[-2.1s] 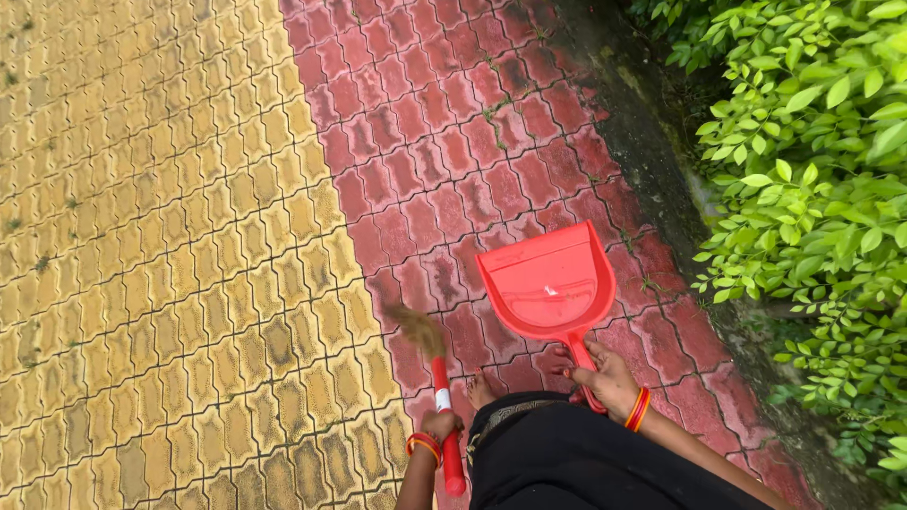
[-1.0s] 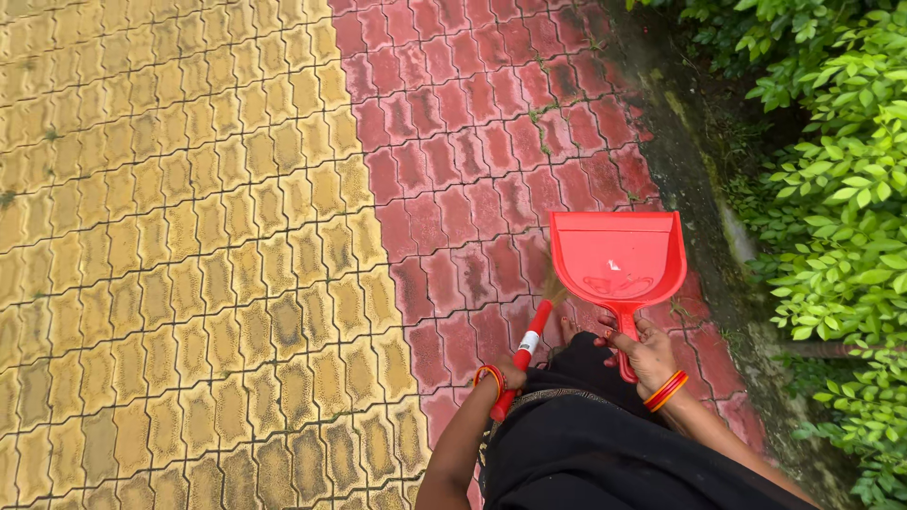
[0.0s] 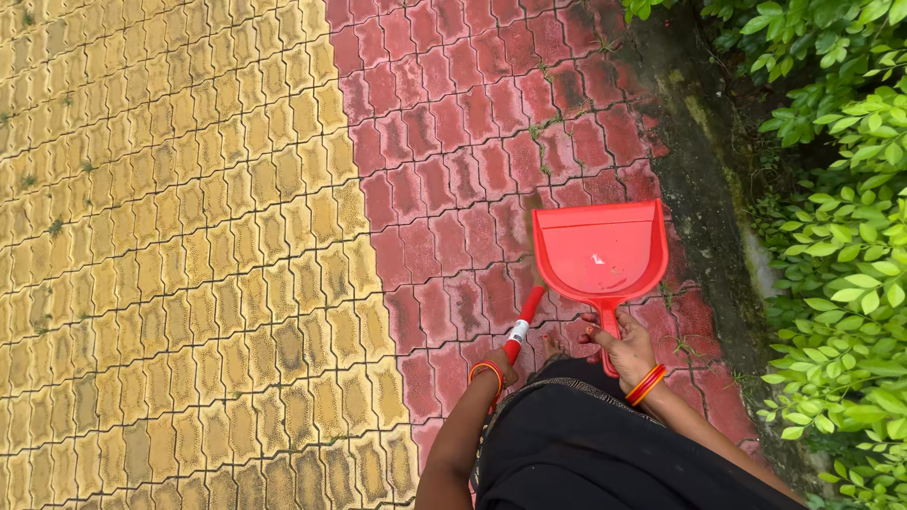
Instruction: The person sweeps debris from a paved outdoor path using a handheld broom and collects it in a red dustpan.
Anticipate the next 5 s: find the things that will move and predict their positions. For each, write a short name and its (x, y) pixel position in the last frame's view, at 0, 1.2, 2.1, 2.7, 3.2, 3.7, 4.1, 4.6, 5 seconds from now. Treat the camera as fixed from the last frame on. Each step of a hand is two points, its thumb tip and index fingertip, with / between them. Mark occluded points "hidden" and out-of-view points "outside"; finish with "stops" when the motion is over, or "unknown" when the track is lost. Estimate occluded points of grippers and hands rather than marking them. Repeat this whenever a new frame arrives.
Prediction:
grass broom with red handle: (531, 303) (494, 215) (456, 212) (362, 150) (490, 138) (428, 100) (351, 74) (455, 93) (350, 21)
red plastic dustpan: (601, 258) (558, 168) (472, 141) (487, 96) (534, 65) (542, 41) (518, 26) (447, 0) outside
left hand: (510, 376)/(501, 361) (458, 300)/(451, 291) (436, 265)/(429, 261) (382, 227)/(375, 231) (474, 202)/(469, 200) (412, 186)/(404, 194) (390, 131)/(384, 139) (409, 132)/(405, 130) (346, 99)/(337, 104)
right hand: (592, 330)/(592, 313) (556, 234)/(554, 225) (473, 199)/(477, 191) (488, 156)/(493, 148) (532, 120)/(535, 115) (541, 94)/(542, 89) (517, 76)/(519, 76) (449, 47)/(456, 46) (444, 43)/(451, 46)

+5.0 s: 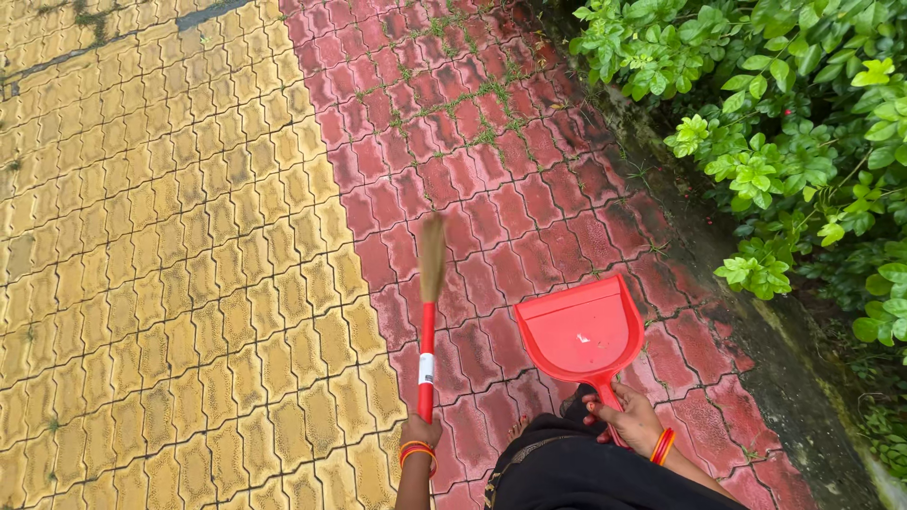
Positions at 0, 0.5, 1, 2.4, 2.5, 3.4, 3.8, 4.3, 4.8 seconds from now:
grass broom with red handle: (428, 313) (489, 320) (510, 287) (399, 205) (363, 203) (395, 222) (380, 198) (484, 221) (397, 188)
red plastic dustpan: (582, 334) (555, 293) (568, 228) (512, 166) (508, 164) outside outside (480, 130) (471, 141)
left hand: (439, 420)/(425, 422) (497, 401)/(484, 391) (475, 370)/(461, 370) (395, 297)/(385, 300) (385, 284)/(374, 289) (410, 275)/(404, 281) (396, 266)/(387, 274) (441, 270)/(434, 266) (370, 274)/(359, 278)
right hand: (593, 405)/(589, 389) (573, 357)/(569, 344) (592, 286)/(586, 275) (525, 213)/(523, 211) (519, 210)/(518, 208) (632, 47)/(618, 46) (627, 84)/(623, 86) (490, 171)/(495, 177) (483, 180)/(487, 182)

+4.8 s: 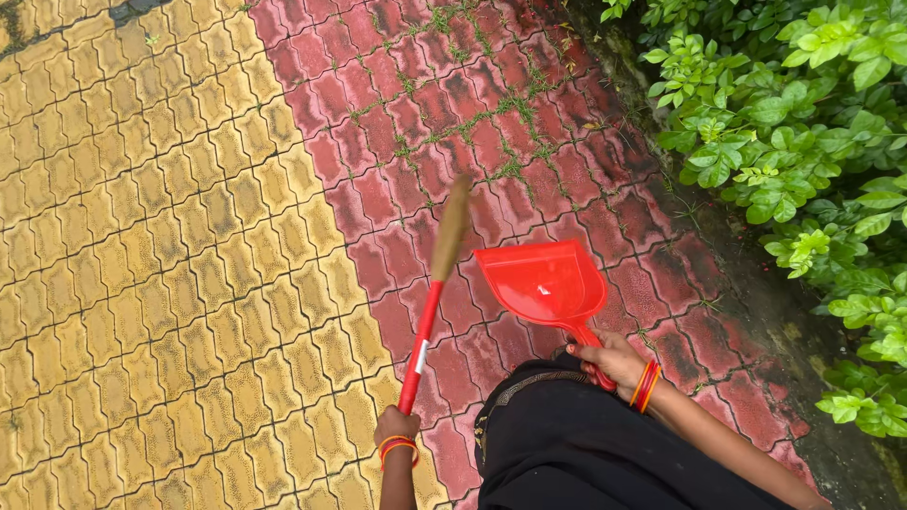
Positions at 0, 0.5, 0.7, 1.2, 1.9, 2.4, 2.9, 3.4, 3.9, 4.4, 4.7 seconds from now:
grass broom with red handle: (434, 293) (450, 259) (515, 301) (439, 234) (463, 204) (312, 152) (413, 177) (364, 89) (368, 60) (366, 43) (270, 47)
red plastic dustpan: (544, 286) (514, 272) (501, 234) (521, 180) (480, 129) (438, 122) (428, 105) (428, 27) (443, 15) outside outside
left hand: (416, 416)/(403, 416) (469, 344)/(460, 342) (503, 339)/(491, 332) (448, 334)/(433, 340) (444, 254)/(435, 249) (337, 237)/(329, 241) (415, 206)/(405, 206) (358, 170)/(347, 175) (385, 112)/(377, 116) (330, 114)/(324, 118) (293, 104)/(292, 113)
right hand: (569, 352)/(570, 344) (552, 332)/(552, 326) (546, 290)/(545, 286) (566, 229)/(561, 226) (514, 176)/(513, 175) (467, 169)/(471, 170) (454, 146)/(459, 152) (457, 66)/(462, 75) (470, 49)/(470, 54) outside/(417, 3) outside/(407, 5)

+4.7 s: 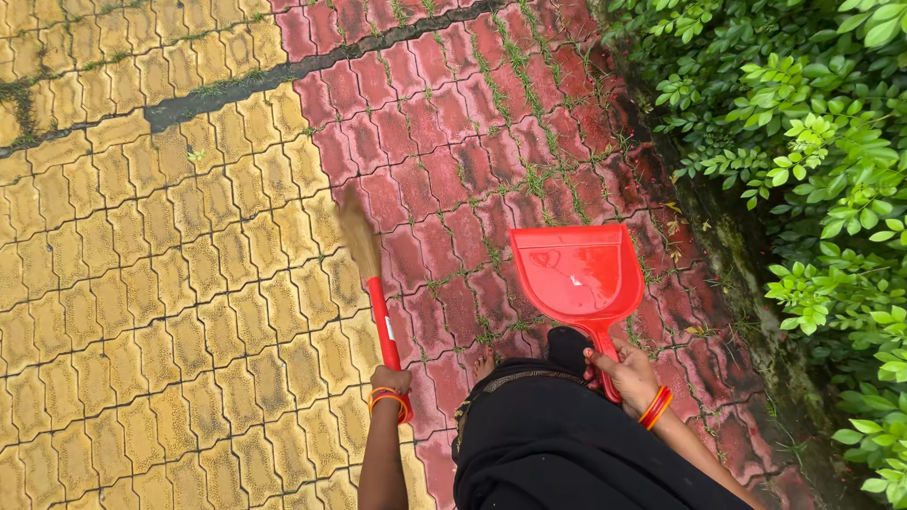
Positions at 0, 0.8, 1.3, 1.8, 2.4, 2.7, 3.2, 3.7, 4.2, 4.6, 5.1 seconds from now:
grass broom with red handle: (376, 289) (438, 217) (385, 206) (478, 149) (290, 144) (369, 121) (339, 68) (314, 78) (447, 46) (313, 20) outside
red plastic dustpan: (577, 278) (521, 200) (538, 129) (533, 95) (470, 64) (455, 61) (418, 46) outside outside outside outside
left hand: (404, 374)/(398, 378) (430, 328)/(421, 329) (425, 251)/(425, 258) (459, 200)/(450, 197) (334, 197)/(334, 206) (377, 185)/(373, 188) (347, 160)/(341, 165) (354, 109)/(347, 115) (425, 96)/(419, 97) (356, 101)/(353, 110) (389, 57)/(382, 53)
right hand: (590, 352)/(589, 350) (538, 270)/(540, 268) (555, 189)/(553, 190) (543, 154)/(543, 155) (481, 120)/(485, 125) (463, 117)/(469, 123) (436, 96)/(439, 98) (467, 31)/(469, 35) (505, 11)/(505, 16) (501, 12)/(503, 18) outside

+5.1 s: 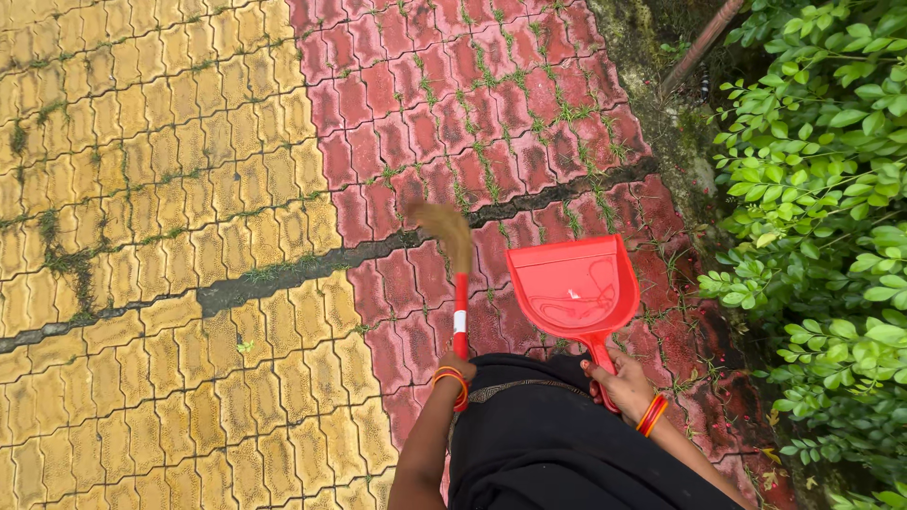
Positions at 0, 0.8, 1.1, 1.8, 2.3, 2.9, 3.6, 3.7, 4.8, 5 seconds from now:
grass broom with red handle: (461, 285) (323, 242) (441, 255) (321, 207) (477, 216) (328, 151) (445, 140) (426, 117) (404, 111) (345, 70)
red plastic dustpan: (574, 292) (518, 264) (508, 259) (486, 201) (524, 170) (532, 145) (488, 92) (482, 89) (438, 71) (433, 53)
left hand: (466, 366)/(457, 352) (363, 315)/(355, 317) (434, 325)/(424, 321) (353, 280)/(346, 285) (466, 265)/(459, 257) (367, 225)/(360, 229) (403, 210)/(398, 200) (377, 207)/(369, 202) (371, 175)/(365, 173) (335, 167)/(329, 168)
right hand: (585, 365)/(587, 364) (523, 335)/(528, 337) (509, 330)/(514, 329) (502, 266)/(508, 268) (538, 230)/(542, 233) (545, 205)/(549, 208) (498, 152)/(502, 153) (492, 147)/(496, 149) (443, 121)/(450, 128) (442, 102)/(448, 107)

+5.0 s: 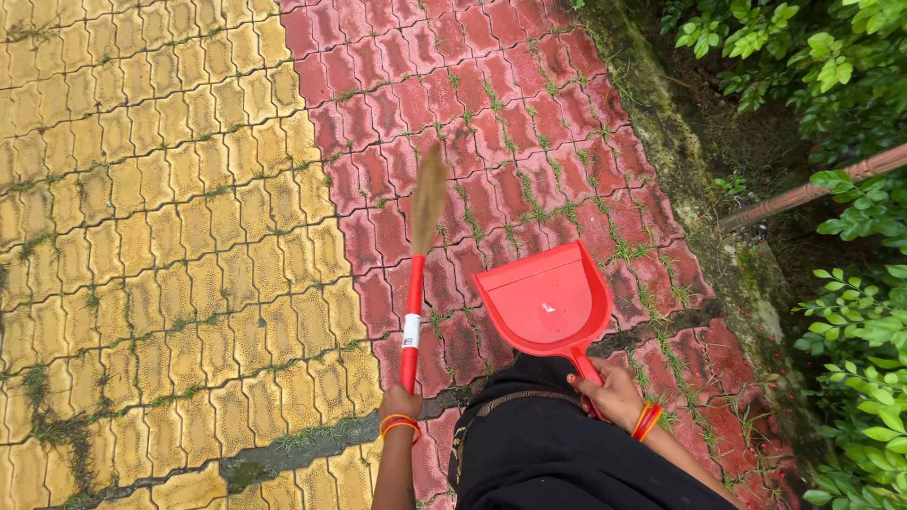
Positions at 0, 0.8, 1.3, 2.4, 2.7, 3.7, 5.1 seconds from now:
grass broom with red handle: (417, 269) (526, 290) (369, 232) (348, 143) (353, 142) (322, 70) (334, 12)
red plastic dustpan: (547, 303) (573, 230) (570, 215) (486, 146) (488, 140) (488, 31) outside
left hand: (415, 395)/(405, 390) (522, 338)/(508, 329) (413, 317)/(404, 325) (351, 238)/(340, 238) (380, 209)/(370, 209) (362, 139)/(354, 149) (347, 67)/(339, 71)
right hand: (570, 378)/(571, 373) (604, 295)/(598, 286) (601, 276)/(598, 273) (502, 200)/(508, 206) (501, 194)/(506, 201) (505, 75)/(507, 81) (443, 27)/(450, 36)

